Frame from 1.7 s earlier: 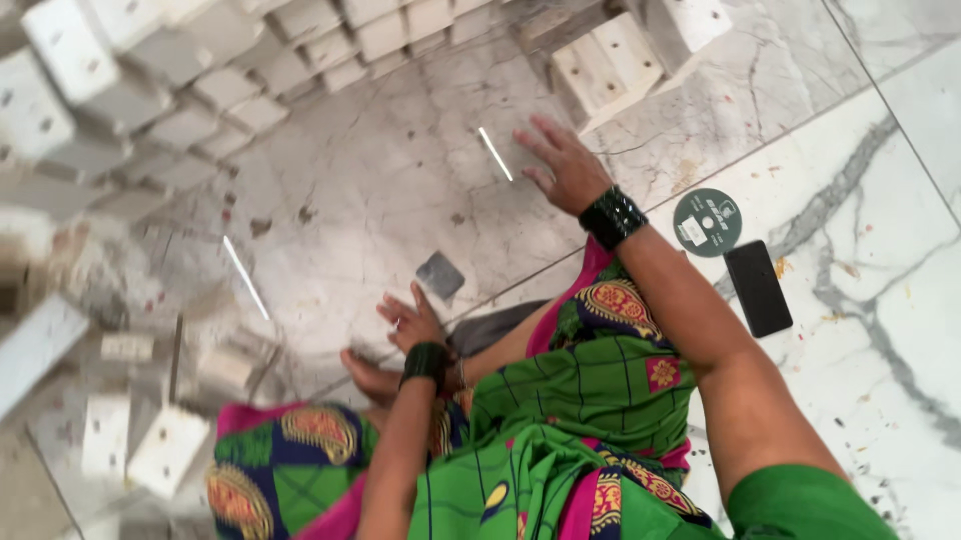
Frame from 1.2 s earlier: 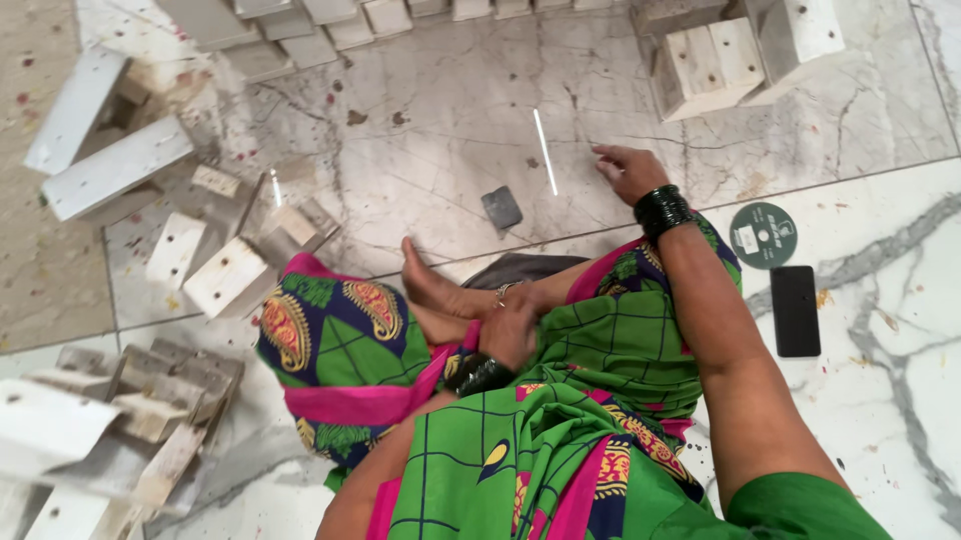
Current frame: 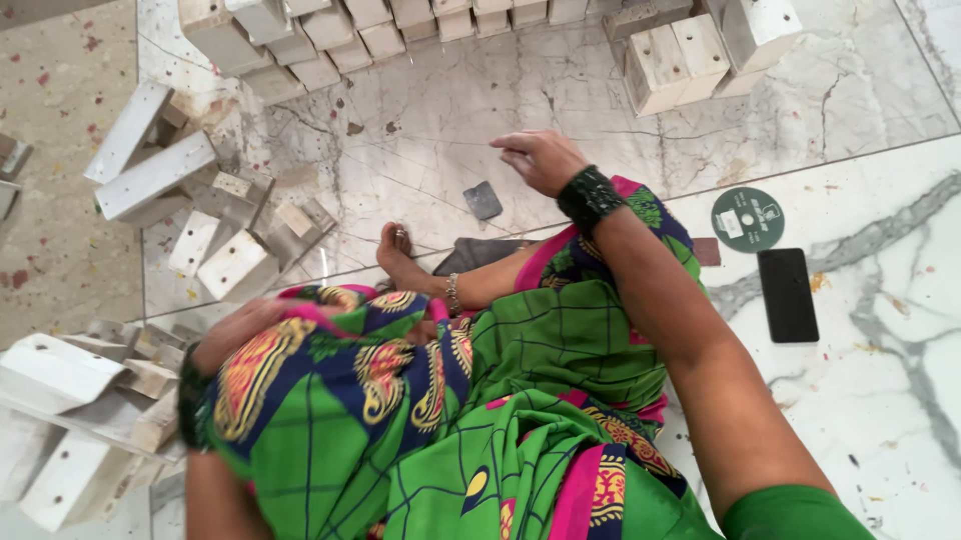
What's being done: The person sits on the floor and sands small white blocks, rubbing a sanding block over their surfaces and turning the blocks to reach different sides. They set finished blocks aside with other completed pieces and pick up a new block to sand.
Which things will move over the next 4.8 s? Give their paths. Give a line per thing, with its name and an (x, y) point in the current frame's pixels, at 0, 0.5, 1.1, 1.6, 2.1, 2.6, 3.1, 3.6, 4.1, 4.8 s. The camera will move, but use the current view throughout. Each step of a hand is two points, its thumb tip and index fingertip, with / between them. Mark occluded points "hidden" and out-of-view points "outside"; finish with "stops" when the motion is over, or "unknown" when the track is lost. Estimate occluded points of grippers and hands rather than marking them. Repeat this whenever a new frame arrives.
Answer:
white wooden bracket with two blocks: (267, 253) (267, 253) (267, 253) (267, 253) (267, 253) (267, 253) (267, 253) (267, 253) (340, 230) (396, 195)
dark grey cloth: (486, 252) (486, 252) (486, 252) (486, 252) (477, 288) (423, 249) stops
left hand: (288, 306)/(328, 319) outside/(349, 511) (261, 403)/(307, 392) (272, 345)/(319, 349) (274, 336)/(310, 325) (256, 307)/(295, 301) (247, 305)/(292, 292) (274, 289)/(305, 277) (302, 308)/(324, 300) (351, 262)/(350, 232)
right hand: (505, 155)/(495, 144) (422, 186)/(413, 172) (395, 249)/(392, 198) (417, 344)/(401, 315) (403, 269)/(417, 270) (331, 272)/(313, 299) (334, 278)/(325, 322) (297, 216)/(253, 182) (336, 214)/(327, 189) (391, 185)/(399, 189)

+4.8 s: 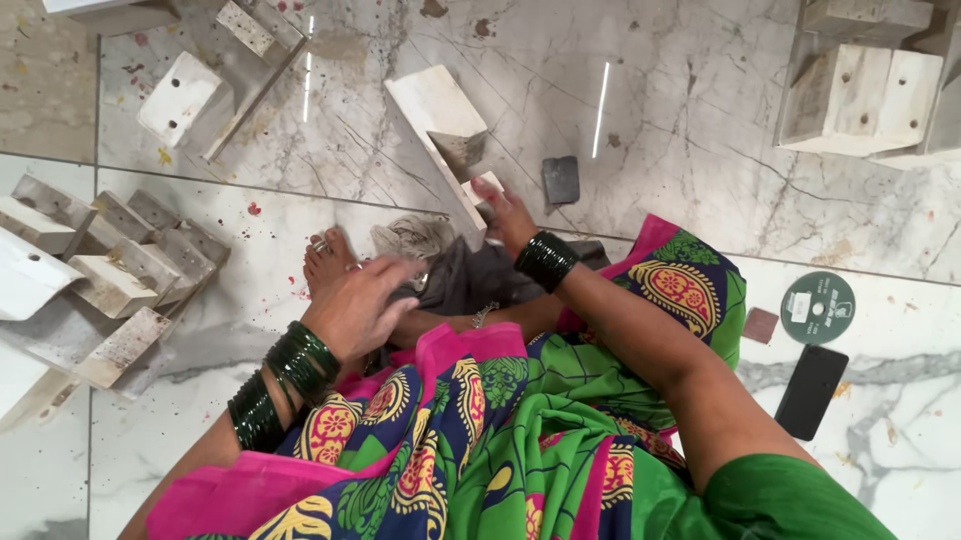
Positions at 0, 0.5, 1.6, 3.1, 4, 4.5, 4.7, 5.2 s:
grey sanding block: (560, 180) (560, 180) (560, 180) (491, 160) (501, 127) (500, 131) (499, 130) (496, 142)
white wooden bracket with two blocks: (449, 145) (445, 185) (452, 135) (463, 150) stops
left hand: (415, 306)/(422, 261) (419, 255)/(436, 174) (437, 168)/(427, 103) (416, 181)/(440, 132) (405, 202)/(430, 149) (403, 194)/(436, 145) (402, 200)/(438, 149) (399, 203)/(434, 154)
right hand: (476, 184)/(475, 177) (469, 230)/(442, 196) (534, 173)/(548, 115) (480, 166)/(474, 161) (490, 156)/(474, 138) (490, 150)/(477, 144) (486, 157)/(477, 151) (484, 164)/(474, 162)

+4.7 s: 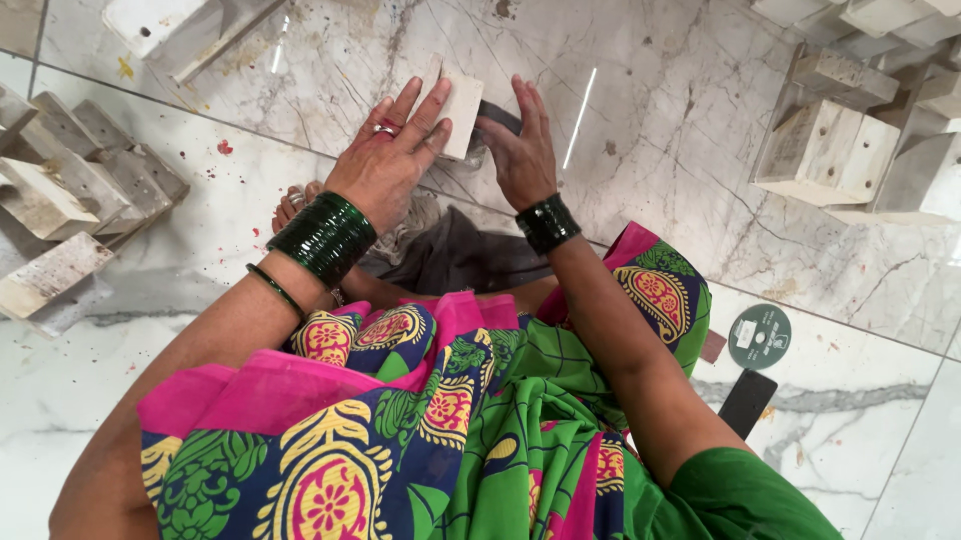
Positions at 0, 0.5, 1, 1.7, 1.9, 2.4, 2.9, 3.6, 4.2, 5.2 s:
grey sanding block: (499, 118) (494, 131) (474, 155) (470, 118) (460, 128) (510, 121) (469, 162) (476, 133) (464, 128) (451, 138)
white wooden bracket with two blocks: (458, 120) (457, 127) (458, 128) (452, 141) (447, 148) (462, 134) (451, 133) (373, 128) (392, 147) (400, 185)
left hand: (399, 169)/(446, 123) (395, 172)/(441, 128) (397, 171)/(441, 129) (401, 165)/(440, 85) (402, 163)/(444, 82) (398, 165)/(446, 94) (396, 162)/(438, 95) (310, 173)/(254, 72) (330, 199)/(318, 100) (325, 209)/(337, 145)
right hand: (486, 142)/(478, 134) (483, 149)/(473, 145) (475, 178)/(462, 172) (474, 127)/(466, 122) (465, 147)/(454, 141) (509, 135)/(504, 118) (484, 176)/(473, 172) (475, 129)/(472, 123) (457, 142)/(457, 129) (461, 156)/(453, 141)

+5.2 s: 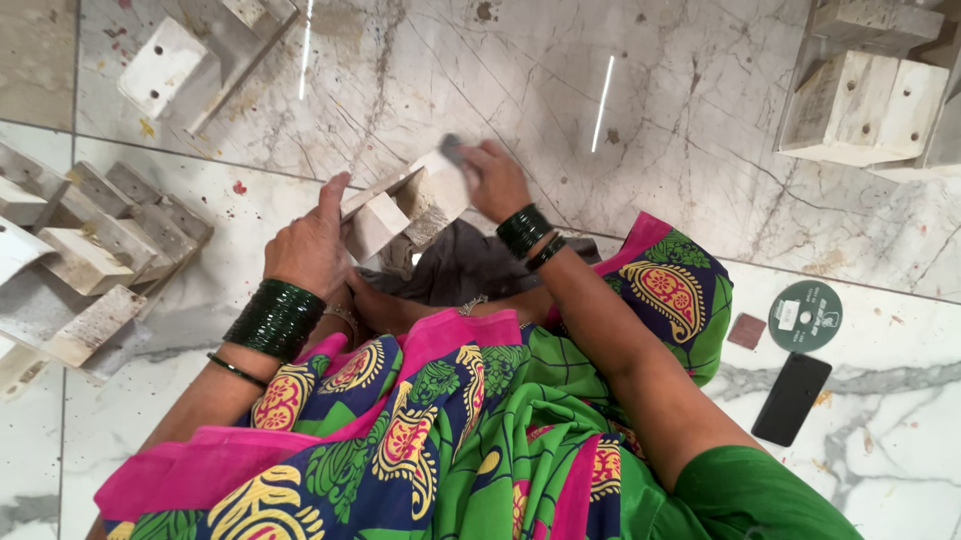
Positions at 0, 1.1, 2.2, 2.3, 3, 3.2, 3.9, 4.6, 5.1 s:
grey sanding block: (453, 150) (396, 166) (448, 172) (452, 164) (450, 165) (456, 155) (477, 143) (440, 175) (445, 191)
white wooden bracket with two blocks: (404, 206) (399, 210) (402, 210) (402, 208) (410, 206) (419, 202) (417, 203) (406, 191) (392, 177)
left hand: (335, 239)/(339, 175) (341, 235)/(338, 178) (339, 240)/(336, 177) (343, 237)/(336, 177) (368, 225)/(343, 150) (379, 218)/(373, 153) (432, 259)/(382, 170) (424, 235)/(370, 165) (398, 209)/(330, 157)
right hand: (466, 166)/(457, 153) (439, 192)/(408, 174) (471, 193)/(449, 167) (471, 183)/(451, 163) (464, 187)/(450, 170) (480, 164)/(474, 155) (481, 145)/(491, 98) (448, 221)/(430, 199) (453, 224)/(424, 211)

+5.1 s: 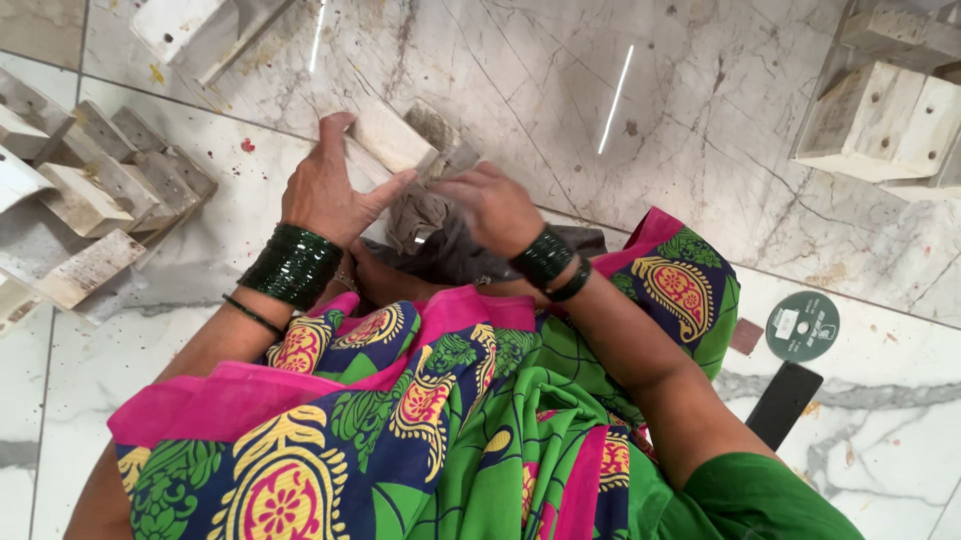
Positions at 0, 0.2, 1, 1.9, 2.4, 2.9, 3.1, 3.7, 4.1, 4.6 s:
grey sanding block: (458, 165) (493, 137) (469, 150) (480, 149) (481, 146) (471, 128) (449, 126) (453, 153) (455, 172) (456, 197)
white wooden bracket with two blocks: (405, 144) (386, 140) (379, 135) (389, 138) (394, 142) (392, 144) (395, 149) (424, 181) stops
left hand: (409, 177)/(344, 118) (371, 152)/(310, 103) (370, 162)/(328, 98) (380, 172)/(346, 105) (389, 177)/(362, 105) (387, 180)/(367, 109) (397, 190)/(388, 118) (398, 227)/(443, 185) stops
right hand: (462, 200)/(435, 183) (498, 147)/(489, 116) (475, 157)/(465, 138) (482, 153)/(474, 136) (490, 150)/(482, 139) (482, 135)/(486, 96) (465, 140)/(458, 112) (467, 154)/(453, 130) (471, 170)/(458, 153) (461, 196)/(445, 175)

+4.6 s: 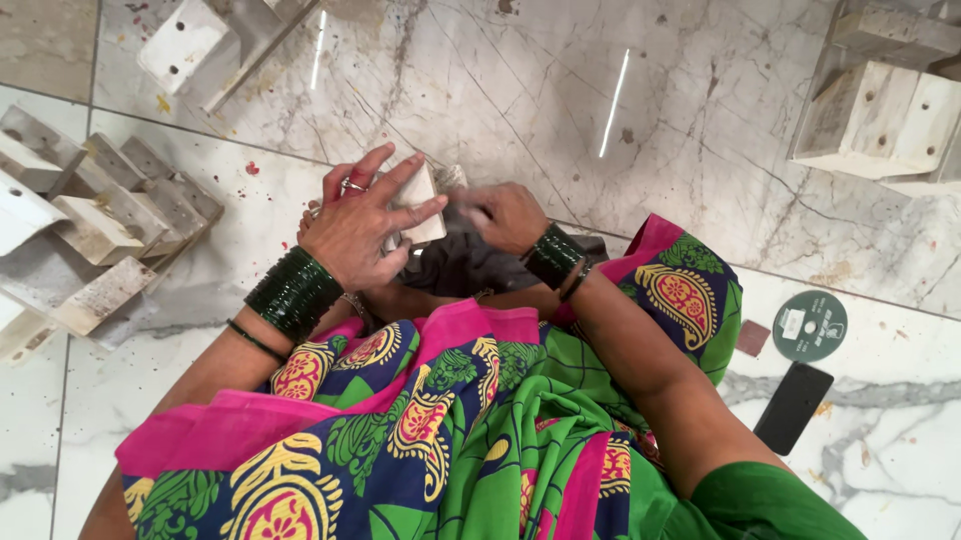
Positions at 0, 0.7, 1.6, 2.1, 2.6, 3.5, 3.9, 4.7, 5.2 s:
grey sanding block: (459, 212) (460, 192) (469, 150) (488, 132) (460, 134) (439, 201) (448, 203) (496, 121) (473, 151)
white wooden bracket with two blocks: (422, 201) (423, 200) (400, 172) (410, 153) (424, 162) (417, 158) (418, 161) (419, 167) (432, 187)
left hand: (402, 247)/(443, 204) (405, 247)/(444, 201) (396, 203)/(367, 130) (409, 211)/(390, 131) (407, 225)/(399, 129) (395, 222)/(364, 127) (399, 223)/(373, 127) (391, 232)/(399, 142) (371, 234)/(428, 179)
right hand: (464, 210)/(448, 191) (471, 192)/(458, 176) (477, 166)/(476, 160) (498, 141)/(493, 132) (491, 158)/(464, 119) (478, 208)/(435, 194) (475, 205)/(430, 178) (520, 148)/(502, 111) (502, 156)/(472, 138)

